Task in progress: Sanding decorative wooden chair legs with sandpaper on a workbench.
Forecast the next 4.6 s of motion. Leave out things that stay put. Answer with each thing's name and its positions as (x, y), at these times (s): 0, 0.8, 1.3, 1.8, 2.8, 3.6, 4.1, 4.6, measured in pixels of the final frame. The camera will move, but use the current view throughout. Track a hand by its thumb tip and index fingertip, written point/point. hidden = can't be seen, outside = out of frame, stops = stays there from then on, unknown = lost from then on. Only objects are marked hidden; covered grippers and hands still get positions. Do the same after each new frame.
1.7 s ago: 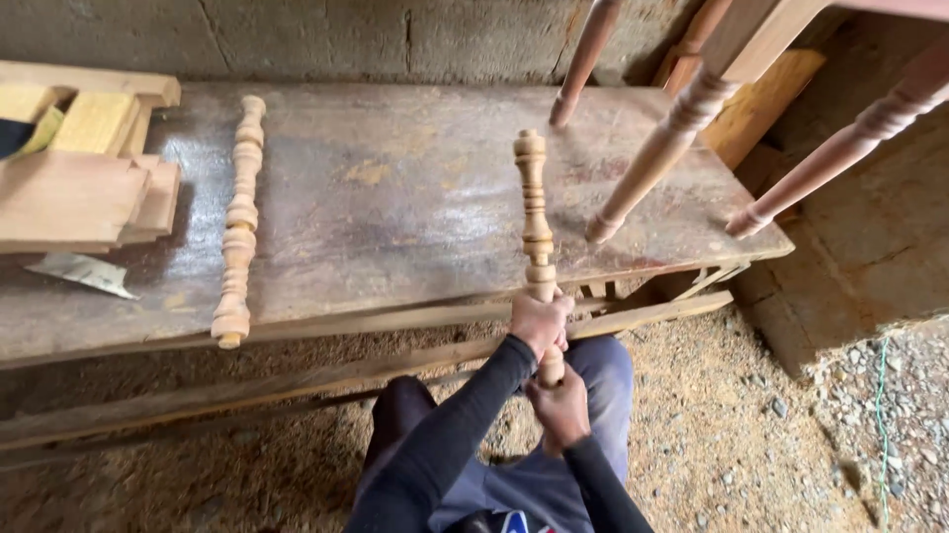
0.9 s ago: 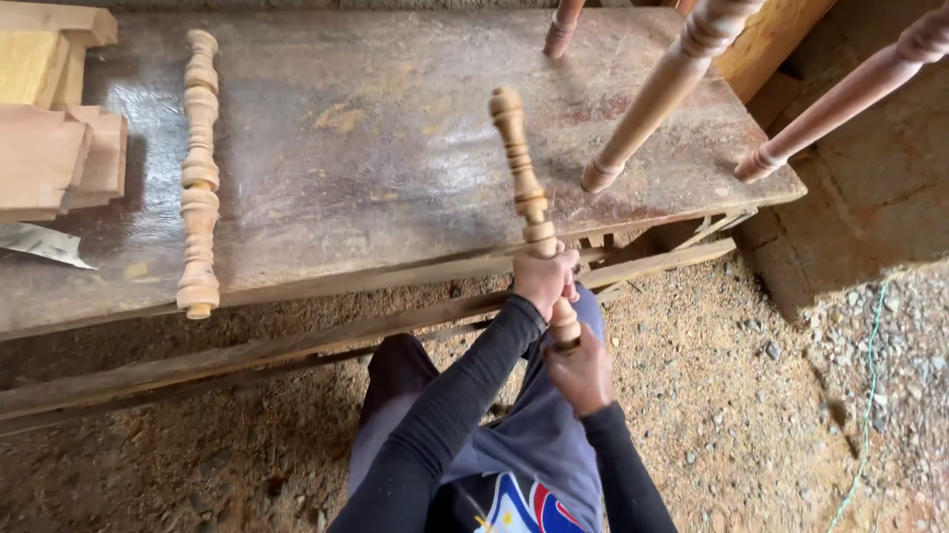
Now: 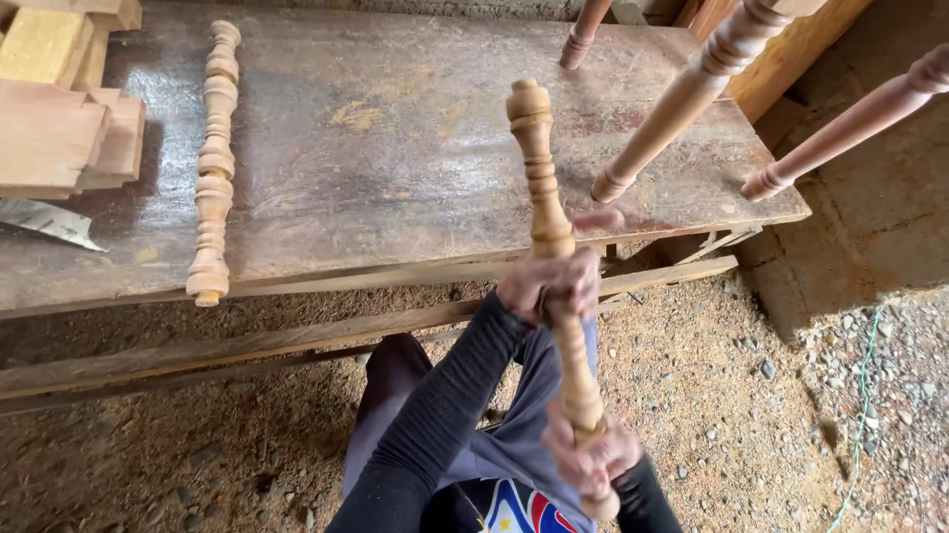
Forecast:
turned wooden chair leg: (558, 274) (562, 278) (608, 269) (683, 267) (576, 296) (589, 298) (592, 305) (576, 301)
small gray sandpaper piece: (546, 308) (553, 298) (556, 305) (604, 315) (554, 247) (569, 251) (568, 260) (572, 239)
left hand: (584, 262)/(600, 221) (570, 280)/(574, 235) (540, 273)/(554, 245) (584, 322)/(595, 300) (555, 231)/(568, 210) (561, 227)/(588, 244) (546, 224)/(623, 222) (613, 244)/(599, 258)
right hand: (570, 445)/(566, 426) (557, 341)/(562, 337) (559, 338)/(574, 318) (614, 336)/(618, 349) (546, 357)/(556, 361) (561, 351)/(579, 351) (562, 353)/(572, 353) (551, 368)/(558, 365)

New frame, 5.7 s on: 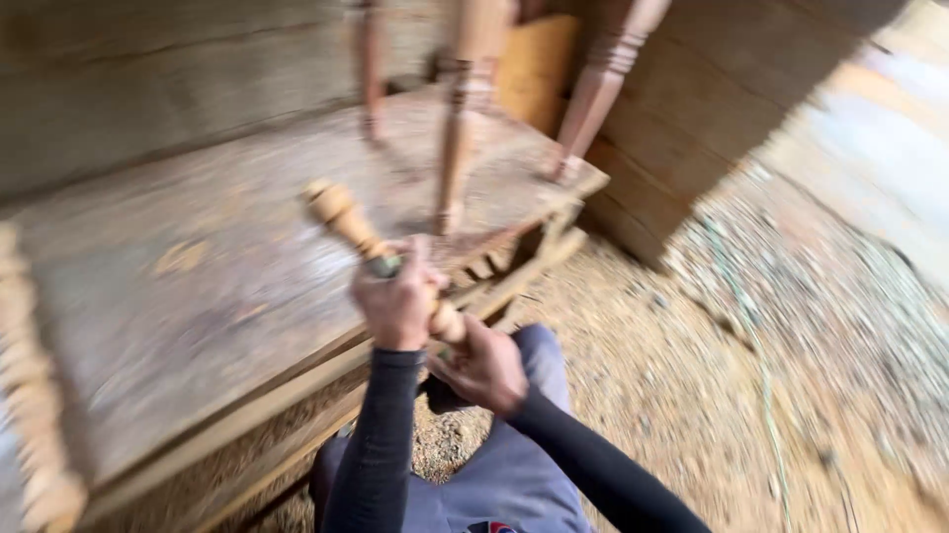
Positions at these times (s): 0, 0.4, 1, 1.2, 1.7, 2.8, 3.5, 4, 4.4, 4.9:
turned wooden chair leg: (430, 303) (425, 415) (494, 418) (467, 360) (495, 401) (481, 296) (482, 285) (477, 375) (501, 345) (488, 288)
small gray sandpaper piece: (385, 266) (393, 278) (406, 298) (411, 306) hidden (440, 249) (440, 235) (411, 285) (458, 257) hidden
left hand: (433, 251)/(434, 257) (448, 308)/(444, 318) (479, 362)/(498, 343) (452, 323)/(470, 311) (457, 277)/(460, 276) (475, 242)/(478, 247) (470, 222)/(470, 228) (445, 289)/(465, 280) (489, 259)/(491, 264) (478, 229)/(472, 235)
right hand: (435, 371)/(450, 354) (456, 374)/(460, 354) (470, 405)/(473, 393) (469, 397)/(468, 391) (482, 392)/(481, 399) (486, 324)/(493, 335) (486, 320)/(488, 326) (487, 397)/(478, 392) (502, 352)/(506, 352) (483, 314)/(491, 305)

